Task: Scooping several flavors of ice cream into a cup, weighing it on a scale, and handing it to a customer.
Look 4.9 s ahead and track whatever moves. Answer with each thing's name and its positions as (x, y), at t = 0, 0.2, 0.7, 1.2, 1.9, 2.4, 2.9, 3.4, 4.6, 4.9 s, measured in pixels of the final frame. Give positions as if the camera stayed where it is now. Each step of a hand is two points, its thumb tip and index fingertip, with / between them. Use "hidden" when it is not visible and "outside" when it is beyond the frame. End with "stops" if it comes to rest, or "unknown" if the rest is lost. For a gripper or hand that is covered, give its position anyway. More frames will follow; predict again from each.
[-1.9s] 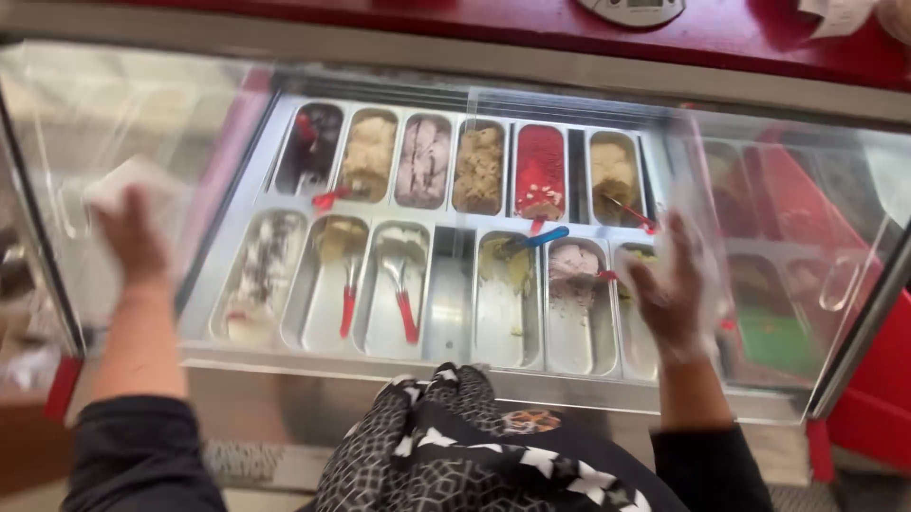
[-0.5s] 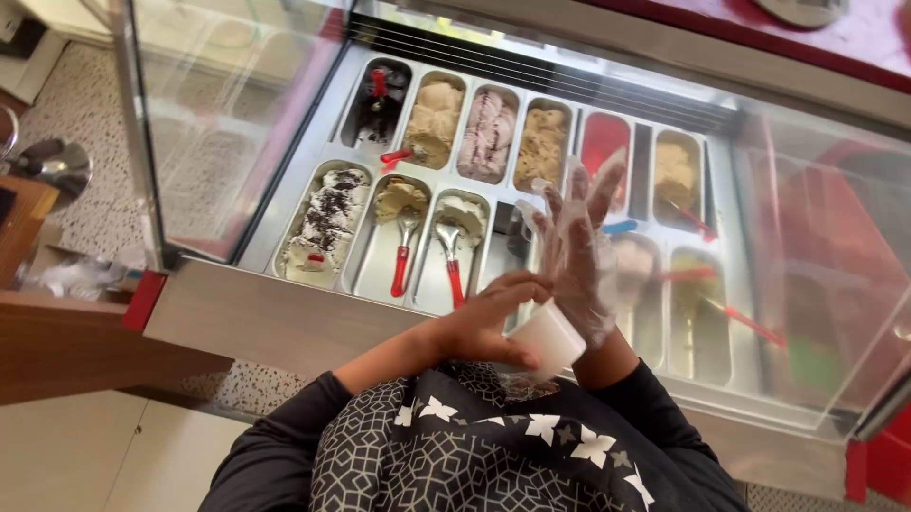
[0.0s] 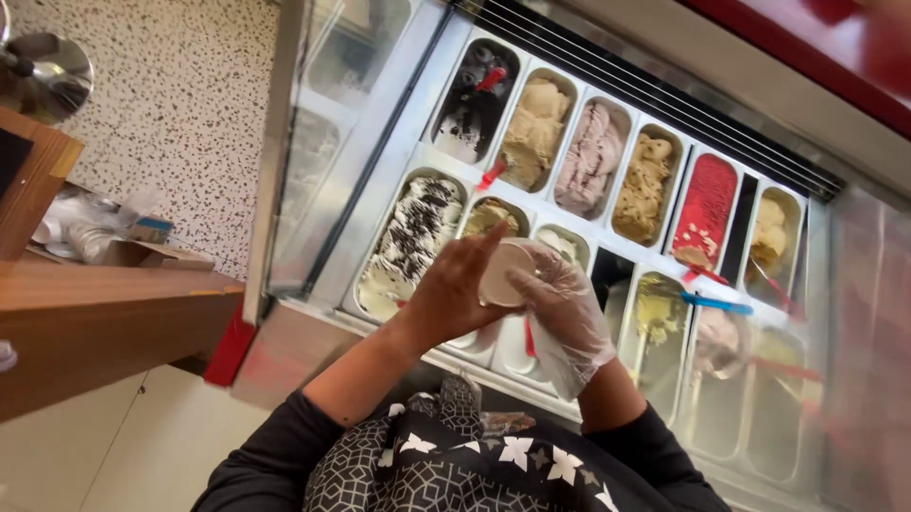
white paper cup: (507, 273) (482, 213) (425, 203) (412, 199) (423, 205) (421, 193) (425, 187) (424, 191) (432, 209) (454, 222)
red-handled spatula with dark chocolate smears: (487, 82) (487, 82) (476, 107) (467, 127) hidden hidden hidden hidden (440, 164) (461, 177)
left hand: (526, 305)/(506, 223) (503, 241)/(478, 185) (406, 190)/(418, 195) (384, 184)/(406, 195) (396, 198)/(418, 204) (395, 180)/(423, 189) (392, 169)/(420, 183) (398, 180)/(417, 189) (404, 200)/(425, 204) (431, 217)/(448, 219)
right hand: (508, 273)/(506, 247) (497, 195)/(481, 194) (497, 149)/(498, 141) (480, 147)/(488, 146) (485, 108)/(512, 123) (500, 107)/(502, 103) (482, 99)/(495, 107) (475, 96)/(492, 102) (461, 211)/(470, 228) (489, 218)/(502, 228)

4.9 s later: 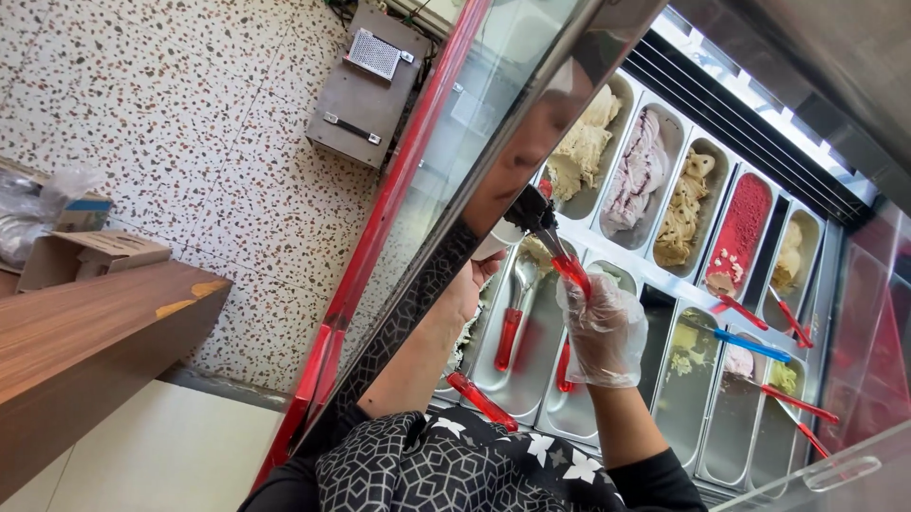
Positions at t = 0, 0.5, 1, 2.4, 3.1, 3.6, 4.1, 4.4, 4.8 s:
white paper cup: (495, 239) (500, 217) (502, 227) (499, 244) (477, 243) (462, 250) stops
red-handled spatula with dark chocolate smears: (558, 253) (541, 235) (552, 246) (604, 256) (578, 184) (532, 123) (534, 120) (532, 107) (542, 115)
left hand: (469, 229)/(487, 234) (471, 213)/(490, 213) (468, 226)/(491, 232) (475, 216)/(501, 243) (440, 209)/(465, 233) (416, 224)/(445, 237) (410, 223)/(445, 232) (425, 222)/(457, 226) (422, 228)/(455, 235)
right hand: (563, 281)/(577, 294) (538, 276)/(535, 283) (545, 279)/(540, 287) (639, 278)/(654, 278) (595, 222)/(609, 231) (542, 150)/(551, 133) (546, 149)/(551, 126) (543, 128)/(548, 116) (553, 137)/(545, 131)

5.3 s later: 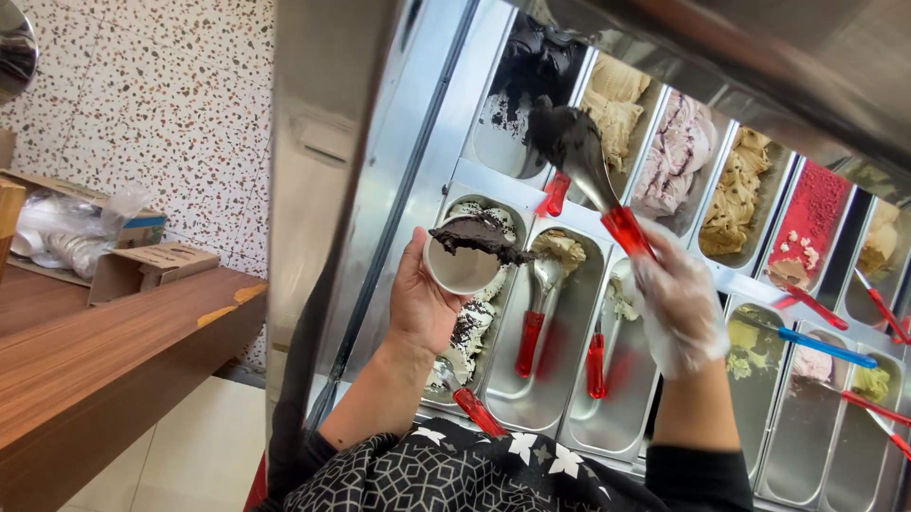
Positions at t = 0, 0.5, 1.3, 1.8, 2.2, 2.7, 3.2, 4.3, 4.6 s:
white paper cup: (463, 257) (477, 276) (483, 265) (491, 269) (493, 282) (546, 317) (547, 304) (506, 279) (477, 259)
red-handled spatula with dark chocolate smears: (605, 202) (613, 304) (593, 282) (597, 284) (593, 263) (484, 240) (575, 112) (557, 85) (546, 109)
left hand: (414, 233)/(452, 235) (431, 244)/(470, 246) (441, 247)/(466, 250) (449, 248)/(476, 251) (458, 256)/(477, 255) (509, 275)/(516, 290) (503, 271)/(525, 279) (460, 260)/(488, 259) (428, 245)/(458, 242)
right hand: (632, 252)/(629, 218) (665, 343)/(682, 324) (635, 317)/(642, 297) (636, 317)/(643, 302) (625, 306)/(629, 281) (496, 271)/(495, 248) (585, 136)/(591, 139) (588, 75)/(597, 69) (589, 133)/(577, 117)

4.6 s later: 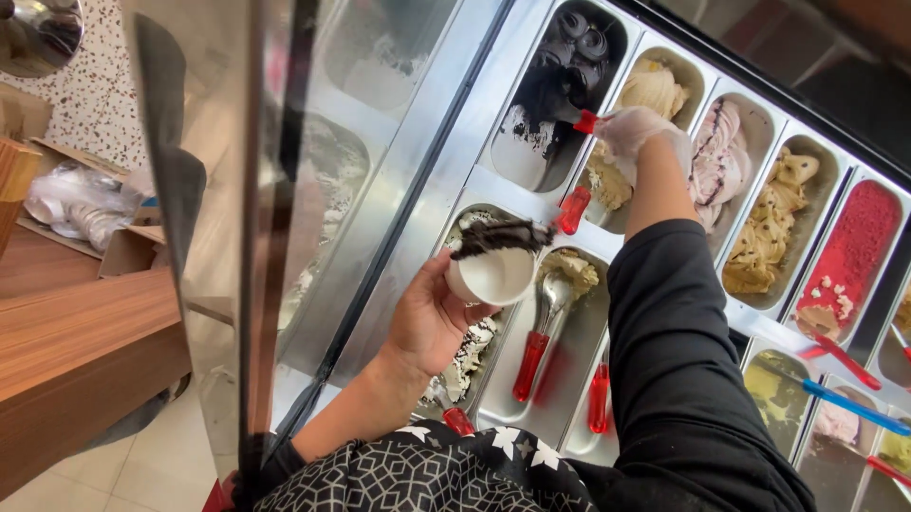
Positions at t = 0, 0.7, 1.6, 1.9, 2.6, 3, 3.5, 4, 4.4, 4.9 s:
white paper cup: (492, 270) (458, 205) (476, 192) (476, 192) (482, 193) (496, 207) (500, 238) (504, 228) (500, 228) (483, 218)
red-handled spatula with dark chocolate smears: (576, 117) (613, 266) (583, 274) (578, 275) (571, 279) (608, 300) (660, 310) (659, 305) (668, 219) (570, 90)
left hand: (443, 252)/(475, 251) (423, 196)/(446, 201) (434, 190)/(441, 204) (435, 187)/(440, 200) (440, 183)/(444, 197) (455, 190)/(469, 203) (470, 211)/(488, 223) (468, 210)/(484, 219) (459, 208)/(475, 216) (431, 195)/(465, 196)
right hand: (620, 144)/(609, 126) (620, 308)/(625, 280) (588, 309)/(589, 283) (580, 307)/(586, 280) (567, 322)/(582, 293) (595, 320)/(599, 303) (680, 342)/(688, 329) (666, 347)/(678, 333) (659, 253)/(660, 220) (593, 105)/(600, 111)

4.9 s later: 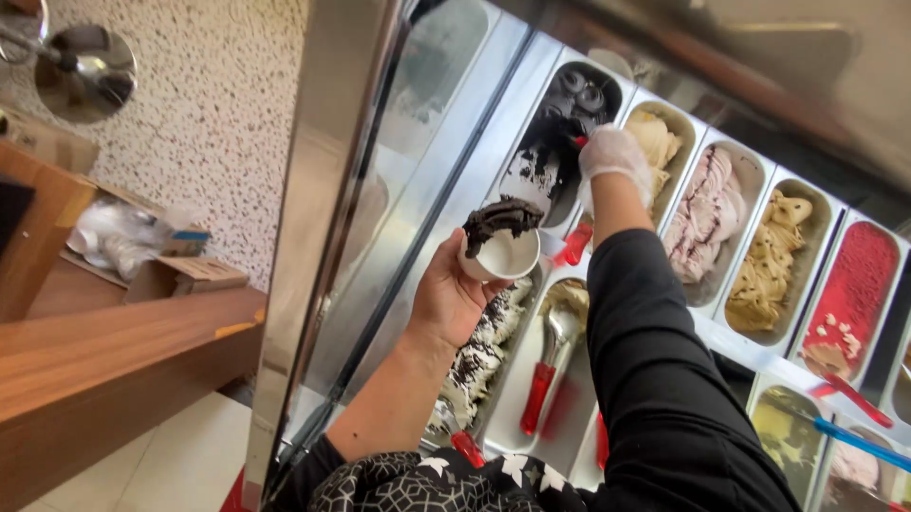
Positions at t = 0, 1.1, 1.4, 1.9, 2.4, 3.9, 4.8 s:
white paper cup: (501, 249) (511, 256) (509, 257) (517, 262) (525, 260) (520, 259) (526, 264)
red-handled spatula with dark chocolate smears: (576, 138) (646, 166) stops
red-handled spatula with beige smears: (576, 242) (665, 232) (663, 220) (647, 222) (639, 234) (638, 213) (652, 200)
left hand: (454, 228)/(484, 230) (474, 239)/(495, 237) (472, 240)/(494, 238) (477, 237)/(501, 239) (487, 238)/(512, 240) stops
right hand: (599, 152)/(606, 157) (682, 248)/(686, 249) (672, 239)/(680, 244) (665, 225)/(666, 234) (673, 243)/(679, 260) (671, 228)/(674, 231) (698, 228)/(704, 221)

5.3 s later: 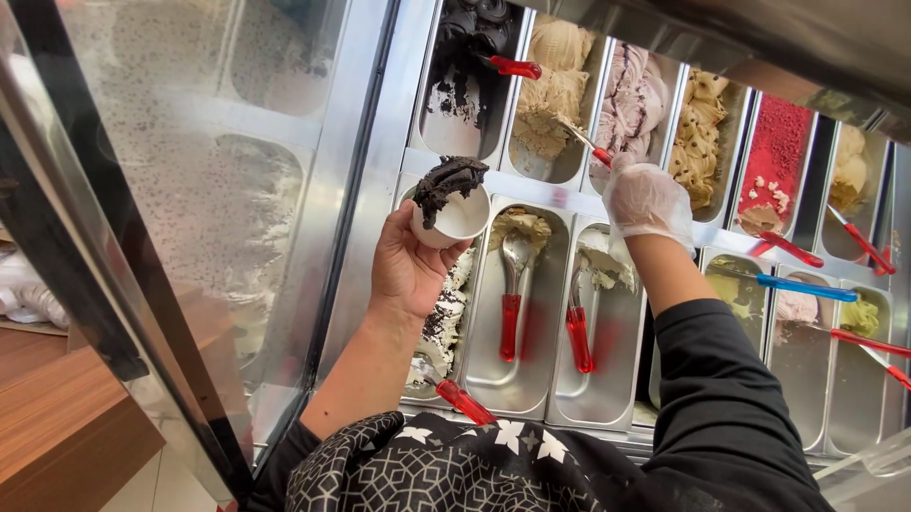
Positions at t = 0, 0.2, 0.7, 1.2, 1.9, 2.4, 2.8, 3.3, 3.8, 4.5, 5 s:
white paper cup: (451, 212) (451, 213) (453, 217) (456, 212) (452, 213) (446, 209) (448, 215) (445, 221) (436, 223) (439, 197) (492, 159)
red-handled spatula with beige smears: (589, 144) (590, 144) (596, 140) (593, 142) (596, 127) (578, 125) (573, 131) (571, 150) (557, 168) (563, 178) (640, 221)
left hand: (406, 199)/(427, 194) (407, 201)/(427, 197) (406, 201)/(429, 199) (405, 200)/(432, 198) (405, 202)/(427, 197) (400, 204)/(426, 197) (398, 209)/(426, 201) (397, 214)/(423, 210) (391, 213)/(412, 209) (396, 187)/(417, 184) (455, 153)/(472, 154)
right hand: (621, 169)/(628, 174) (617, 171)/(623, 166) (618, 165)/(625, 165) (615, 174)/(623, 170) (616, 135)/(631, 158) (606, 147)/(614, 152) (599, 145)/(606, 157) (591, 171)/(594, 165) (565, 195)/(573, 192) (573, 206)/(577, 206) (666, 271)/(663, 258)

